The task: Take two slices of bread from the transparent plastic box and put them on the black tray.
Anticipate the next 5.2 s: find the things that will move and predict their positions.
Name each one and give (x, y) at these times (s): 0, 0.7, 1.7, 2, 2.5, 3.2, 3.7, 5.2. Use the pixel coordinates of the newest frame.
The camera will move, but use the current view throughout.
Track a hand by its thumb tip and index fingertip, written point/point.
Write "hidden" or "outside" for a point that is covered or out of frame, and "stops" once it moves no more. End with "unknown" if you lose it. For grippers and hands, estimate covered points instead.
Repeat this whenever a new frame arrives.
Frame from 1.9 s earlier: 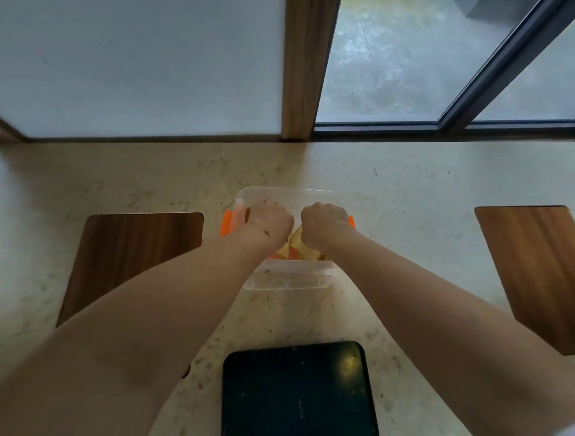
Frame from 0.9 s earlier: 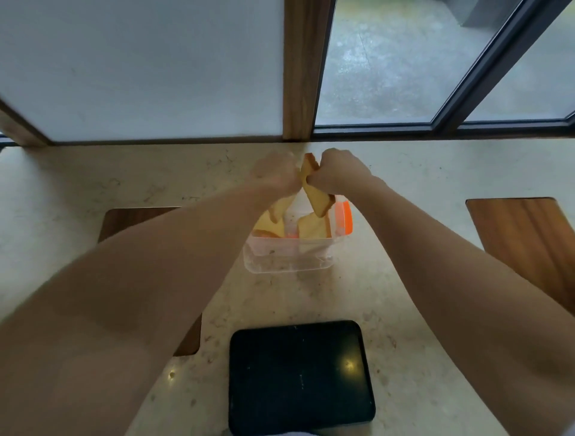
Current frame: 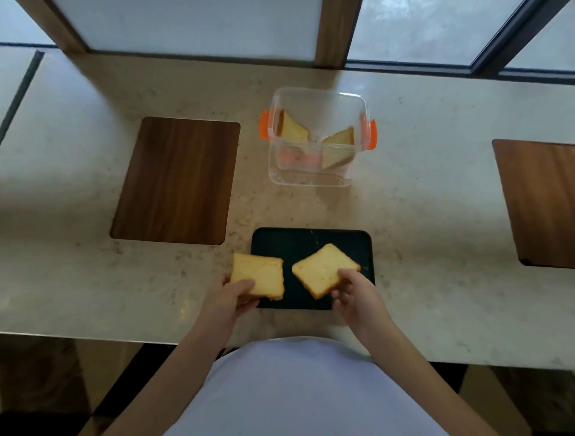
slice of bread: (324, 270) (274, 249) stops
slice of bread: (257, 276) (223, 277) (235, 281) (240, 281) (266, 275) (275, 287) (275, 287) (285, 289)
left hand: (253, 283)/(245, 274) (215, 283)/(211, 277) (228, 285)/(225, 277) (233, 285)/(230, 278) (260, 284)/(251, 273) (269, 290)/(251, 305) (269, 285)/(252, 294) (289, 288)/(282, 255)
right hand: (337, 272)/(335, 272) (277, 258)/(281, 261) (282, 267)/(309, 259) (282, 265)/(303, 259) (292, 268)/(295, 277) (299, 289)/(297, 284) (299, 292)/(298, 285) (286, 269)/(292, 262)

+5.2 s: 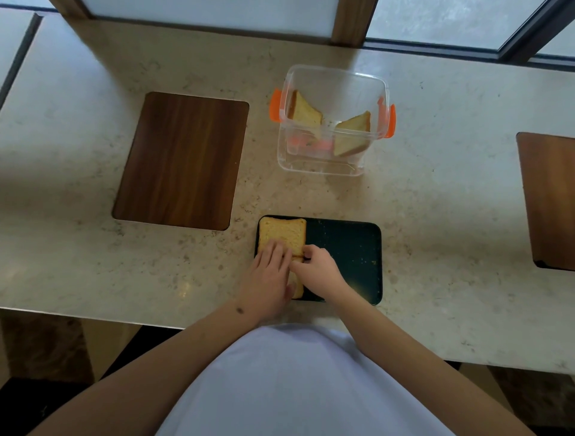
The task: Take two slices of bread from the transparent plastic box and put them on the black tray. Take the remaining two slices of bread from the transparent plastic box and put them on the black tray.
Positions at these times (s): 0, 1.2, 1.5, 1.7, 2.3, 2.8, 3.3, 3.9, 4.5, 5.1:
slice of bread: (352, 135) (352, 135) (352, 136) (350, 134) (371, 87) (394, 202) (352, 251) (349, 246) (353, 241) (361, 242)
slice of bread: (305, 112) (305, 112) (312, 126) (316, 128) (341, 78) (314, 209) (308, 269) (317, 271) (321, 271) (349, 274)
left hand: (294, 279)/(288, 244) (306, 112)/(307, 115) (314, 126)/(313, 123) (311, 122)/(315, 122) (327, 80)/(322, 88) (306, 202)/(303, 198) (301, 262)/(298, 255) (312, 261)/(309, 255) (315, 261)/(316, 257) (336, 263)/(328, 257)
right hand: (292, 260)/(298, 253) (352, 125)/(355, 119) (349, 132)/(353, 126) (354, 126)/(355, 123) (378, 72)/(381, 65) (410, 208)/(408, 207) (365, 254)/(365, 255) (343, 268)/(348, 233) (347, 262)/(353, 230) (360, 276)/(358, 267)

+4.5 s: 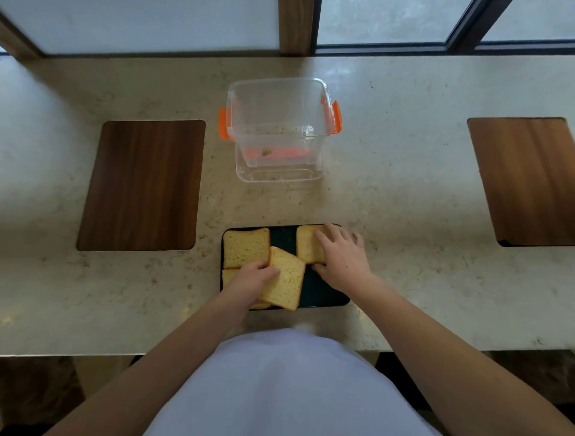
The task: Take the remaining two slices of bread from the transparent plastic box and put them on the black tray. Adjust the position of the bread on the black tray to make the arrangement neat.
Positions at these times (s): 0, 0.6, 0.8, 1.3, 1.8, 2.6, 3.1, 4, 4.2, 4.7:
slice of bread: (283, 278) (308, 278) (316, 275) (312, 282) (322, 287) (324, 285) (324, 285) (323, 287) (318, 283) (318, 283)
left hand: (277, 268)/(280, 264) (296, 268)/(291, 263) (296, 264)/(294, 252) (299, 285)/(297, 290) (304, 288)/(300, 294) (307, 304)/(298, 287) (300, 297)/(294, 289) (299, 291)/(296, 264) (259, 264)/(244, 241) (228, 253)/(225, 243)
right hand: (313, 265)/(316, 233) (320, 278)/(319, 269) (324, 272)/(321, 263) (334, 284)/(337, 279) (344, 298)/(345, 290) (345, 298)/(347, 287) (347, 299)/(353, 287) (338, 276)/(345, 258) (297, 257)/(301, 243) (264, 258)/(277, 242)

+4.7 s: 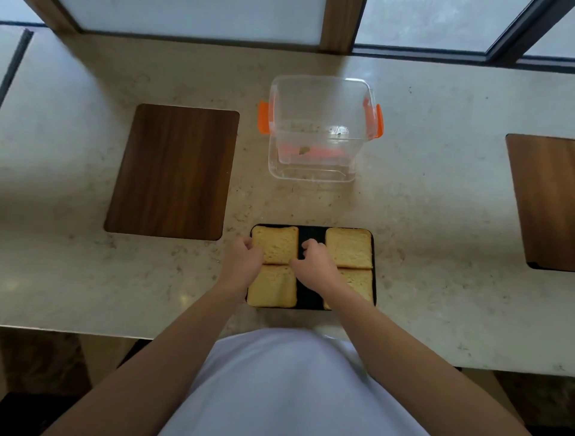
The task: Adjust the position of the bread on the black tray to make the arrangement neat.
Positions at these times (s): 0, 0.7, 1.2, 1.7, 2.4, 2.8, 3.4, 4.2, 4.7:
slice of bread: (273, 287) (273, 287) (273, 287) (278, 283) (284, 287) stops
left hand: (258, 249)/(253, 238) (269, 245)/(256, 233) (277, 242)/(267, 231) (260, 276)/(249, 262) (268, 278)/(259, 267) (272, 266)/(265, 271) (320, 268)/(308, 244) (334, 258)/(334, 254) (325, 255)/(319, 248)
right hand: (293, 257)/(304, 241) (291, 256)/(300, 245) (299, 252)/(306, 250) (299, 279)/(308, 267) (301, 286)/(309, 276) (300, 272)/(309, 257) (348, 254)/(357, 242) (362, 261)/(371, 252) (358, 259)/(365, 249)

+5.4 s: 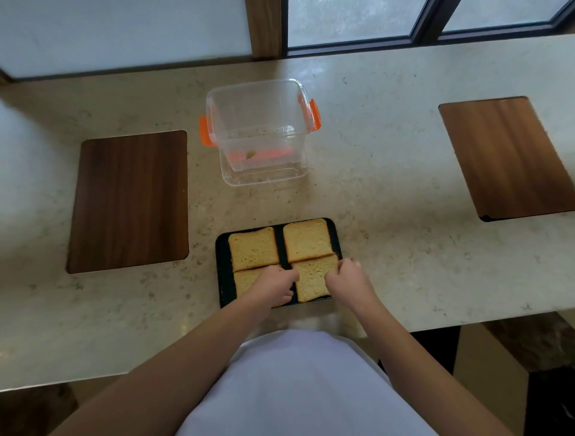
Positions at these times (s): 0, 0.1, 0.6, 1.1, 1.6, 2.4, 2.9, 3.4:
left hand: (296, 278)/(293, 280) (297, 278)/(290, 276) (301, 279)/(295, 277) (300, 278)/(290, 276) (300, 281)/(293, 280) (242, 273)/(241, 277) (239, 266)/(232, 273) (239, 264)/(230, 272)
right hand: (332, 273)/(337, 268) (332, 275)/(337, 271) (330, 277)/(334, 274) (323, 278)/(333, 282) (324, 277)/(332, 282) (277, 268)/(285, 252) (269, 273)/(274, 263) (266, 271)/(273, 257)

